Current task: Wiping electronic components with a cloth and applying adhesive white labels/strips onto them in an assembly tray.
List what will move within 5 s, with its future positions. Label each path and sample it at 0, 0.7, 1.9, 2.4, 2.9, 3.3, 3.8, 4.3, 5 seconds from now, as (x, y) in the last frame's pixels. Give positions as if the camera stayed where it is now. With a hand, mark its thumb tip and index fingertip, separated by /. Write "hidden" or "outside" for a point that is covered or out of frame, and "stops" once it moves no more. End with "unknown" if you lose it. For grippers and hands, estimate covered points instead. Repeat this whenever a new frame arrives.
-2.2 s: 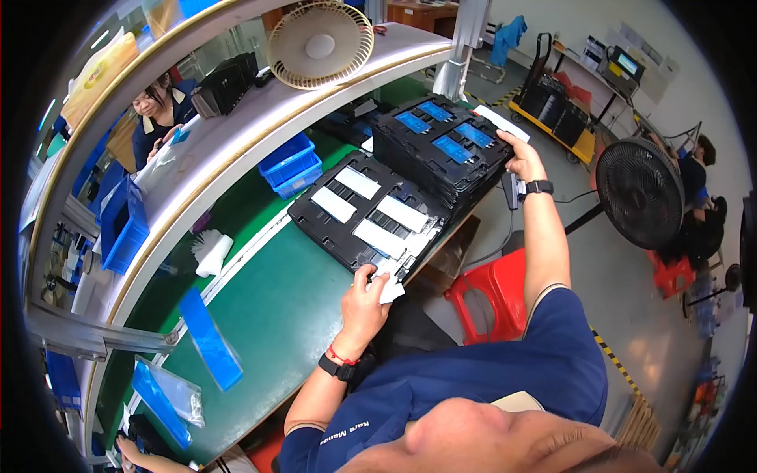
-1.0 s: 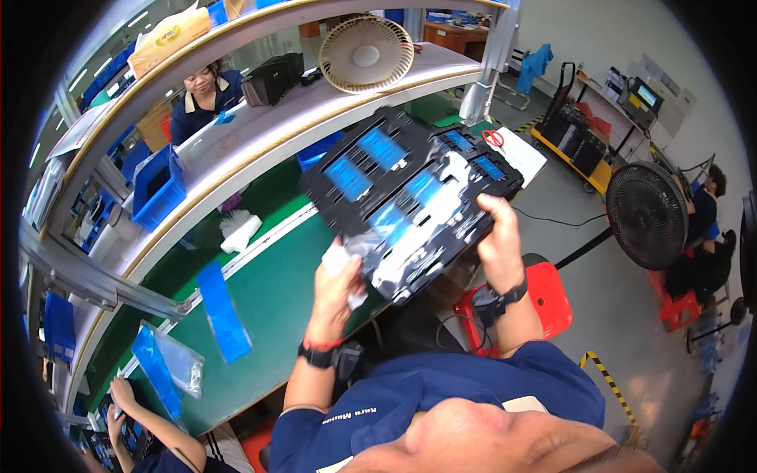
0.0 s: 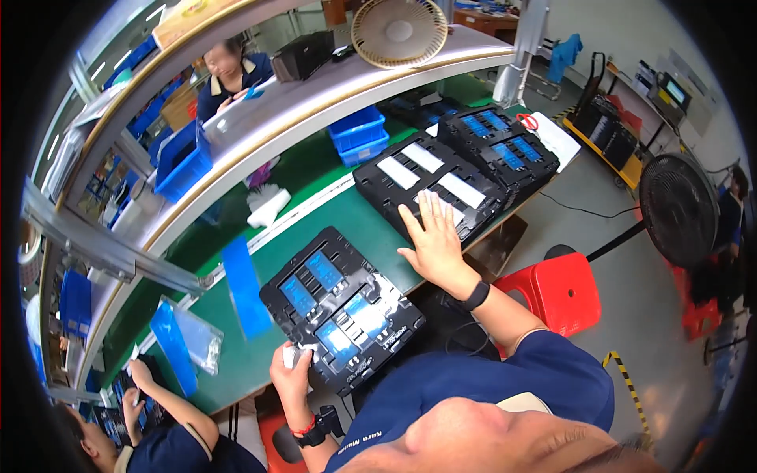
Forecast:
bunch of white strips: (292, 357) (280, 358) (298, 269) (319, 255) (260, 252) (302, 251) (315, 254) (302, 265) (298, 279)
flat blue battery: (324, 271) (321, 273) (324, 272) (329, 273) (289, 263) (324, 267) (334, 273) (322, 269) (322, 269)
left hand: (307, 353)/(294, 345) (295, 355)/(283, 345) (305, 274)/(305, 260) (319, 279)/(323, 254) (276, 256)/(276, 247) (316, 253)/(318, 246) (325, 261)/(326, 251) (319, 262)/(312, 239) (289, 293)/(301, 276)
right hand: (405, 250)/(405, 206) (416, 224)/(413, 196) (340, 255)/(343, 253) (344, 262)/(345, 259) (331, 258)/(335, 253) (328, 256)/(328, 252) (331, 253)/(327, 248) (315, 261)/(320, 254) (331, 266)/(333, 262)

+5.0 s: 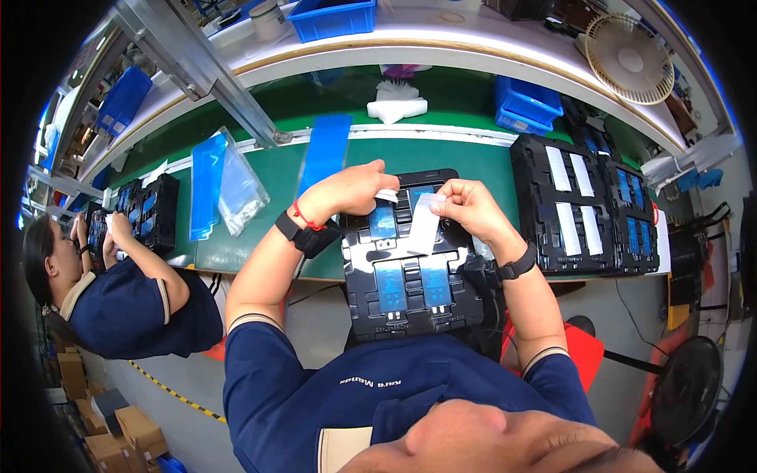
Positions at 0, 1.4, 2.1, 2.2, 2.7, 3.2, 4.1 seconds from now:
bunch of white strips: (387, 195) (376, 186) (370, 186) (394, 213) (418, 238) (423, 245) (423, 272)
white strip: hidden hidden hidden hidden (461, 243) (457, 257) (458, 274)
left hand: (369, 203)/(391, 194) (381, 198)/(380, 192) (389, 195)/(393, 183) (413, 220)/(414, 203) (439, 262)/(437, 244) (441, 267)/(437, 258) (455, 281)/(445, 267)
right hand: (431, 208)/(436, 205) (399, 199)/(396, 189) (442, 222)/(445, 208) (435, 228)/(440, 217) (478, 245)/(478, 242) (477, 255)/(476, 252) (469, 261)/(469, 258)

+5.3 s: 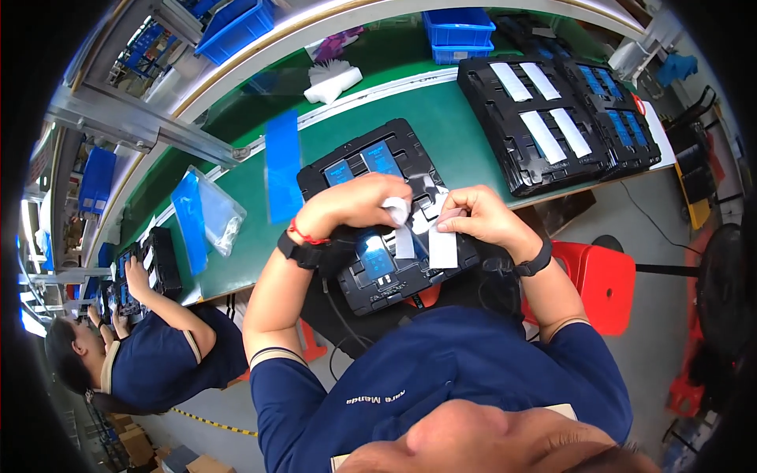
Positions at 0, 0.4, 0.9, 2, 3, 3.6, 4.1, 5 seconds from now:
bunch of white strips: (396, 209) (357, 197) (398, 208) (360, 218) (316, 234) (353, 232) (349, 225) (336, 227)
flat blue battery: (405, 240) (384, 234) (420, 238) (414, 239) stops
flat blue battery: (375, 258) (375, 258) (375, 258) (375, 258) (351, 246) (375, 255) stops
white strip: (444, 245) (424, 243) hidden hidden hidden hidden hidden hidden
white strip: hidden (397, 209) (432, 219) (404, 209) (401, 269) hidden hidden hidden
left hand: (394, 225)/(403, 211) (378, 209)/(381, 197) (412, 216)/(415, 208) (383, 217)/(378, 209) (334, 244)/(338, 234) (372, 236)/(370, 228) (361, 227)/(360, 208) (346, 219)/(349, 204)
right hand: (439, 228)/(444, 223) (418, 228)/(418, 214) (419, 218)/(413, 212) (420, 221)/(421, 201) (400, 245)/(403, 236) (376, 223)/(370, 221) (390, 207)/(380, 193) (363, 184)/(358, 181)

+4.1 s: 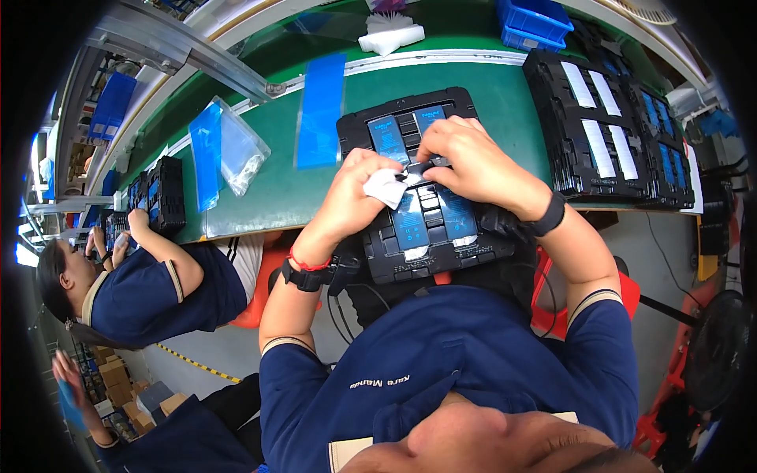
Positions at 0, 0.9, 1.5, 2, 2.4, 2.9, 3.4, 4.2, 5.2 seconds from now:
bunch of white strips: (384, 187) (370, 186) (349, 194) (356, 183) (354, 186) (380, 181) (353, 184) (367, 185) (372, 199)
white strip: hidden (397, 172) (384, 138) (383, 138) (384, 140) (388, 145) stops
white strip: hidden hidden hidden hidden hidden hidden (427, 105) (434, 130) (438, 136)
left hand: (397, 191)/(400, 171) (385, 180)/(389, 164) (363, 187)/(359, 173) (373, 176)/(367, 160) (371, 179)/(363, 165) (398, 181)/(391, 157) (363, 175)/(363, 156) (387, 181)/(381, 159) (385, 194)/(387, 172)
right hand: (433, 177)/(426, 161) (411, 147)/(405, 142) (410, 154)/(405, 151) (406, 165)/(406, 158) (403, 162)/(409, 160) (399, 167)/(405, 154) (453, 119)/(454, 116) (453, 152)/(458, 150) (479, 235)/(480, 231)

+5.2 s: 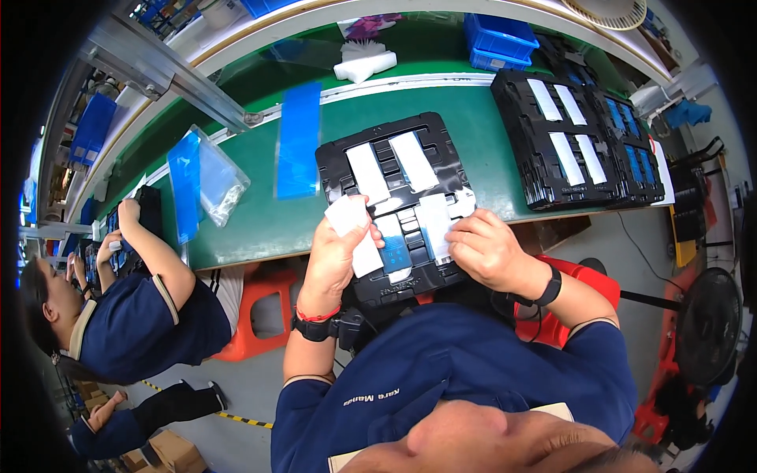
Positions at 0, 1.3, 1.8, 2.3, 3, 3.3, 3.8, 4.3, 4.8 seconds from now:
bunch of white strips: (352, 226) (314, 243) (318, 243) (325, 251) (351, 278) (367, 282) (374, 278) (379, 283) (397, 284)
left hand: (365, 221)/(365, 199) (340, 241)/(330, 232) (340, 243)/(334, 237) (343, 254)/(337, 245) (369, 274)/(360, 267) (380, 279)/(375, 268) (385, 276)/(379, 270) (389, 282)/(383, 276) (387, 276)/(403, 258)
right hand: (459, 253)/(459, 248) (416, 260)/(413, 252) (415, 277)/(415, 271) (421, 278)/(425, 264) (473, 228)/(480, 204) stops

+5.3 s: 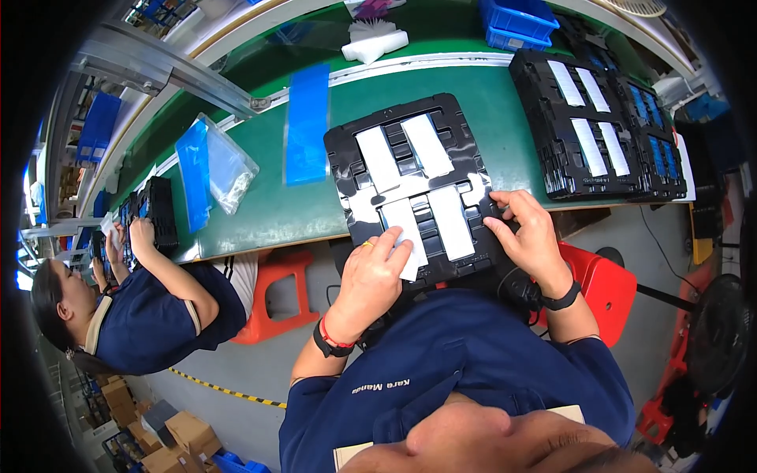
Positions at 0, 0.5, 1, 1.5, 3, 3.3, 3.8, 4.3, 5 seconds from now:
black plastic tray: (415, 190) (416, 189) (413, 183) (467, 141) (583, 114) (584, 113) (594, 115) stops
bunch of white strips: (409, 267) (337, 249) (325, 246) (353, 202) (528, 132) (465, 144) (346, 228) (357, 226) (357, 226)
white strip: (378, 158) (379, 158) (375, 152) (425, 105) (558, 82) (562, 81) (570, 83) stops
white strip: (426, 145) (427, 145) (426, 137) (486, 99) (594, 90) (598, 88) stops
white strip: (451, 222) (452, 222) (453, 214) (509, 186) (610, 148) (614, 145) (623, 148) stops
white strip: (403, 229) (405, 234) (396, 230) (435, 190) (570, 141) (573, 139) (582, 133) stops
left hand: (390, 262)/(407, 244) (358, 248)/(346, 227) (347, 240)/(336, 223) (380, 201)/(366, 179) (547, 147)/(534, 134) (486, 166)/(482, 148) (359, 219)/(354, 218) (366, 216)/(361, 215) (367, 216)/(363, 215)
right hand: (491, 221)/(496, 196) (491, 222)/(497, 191) (489, 213)/(496, 179) (543, 190)/(549, 154) (624, 157)/(627, 149) (617, 169)/(628, 151) (556, 184)/(575, 156) (580, 172)/(585, 151) (589, 177)/(583, 160)

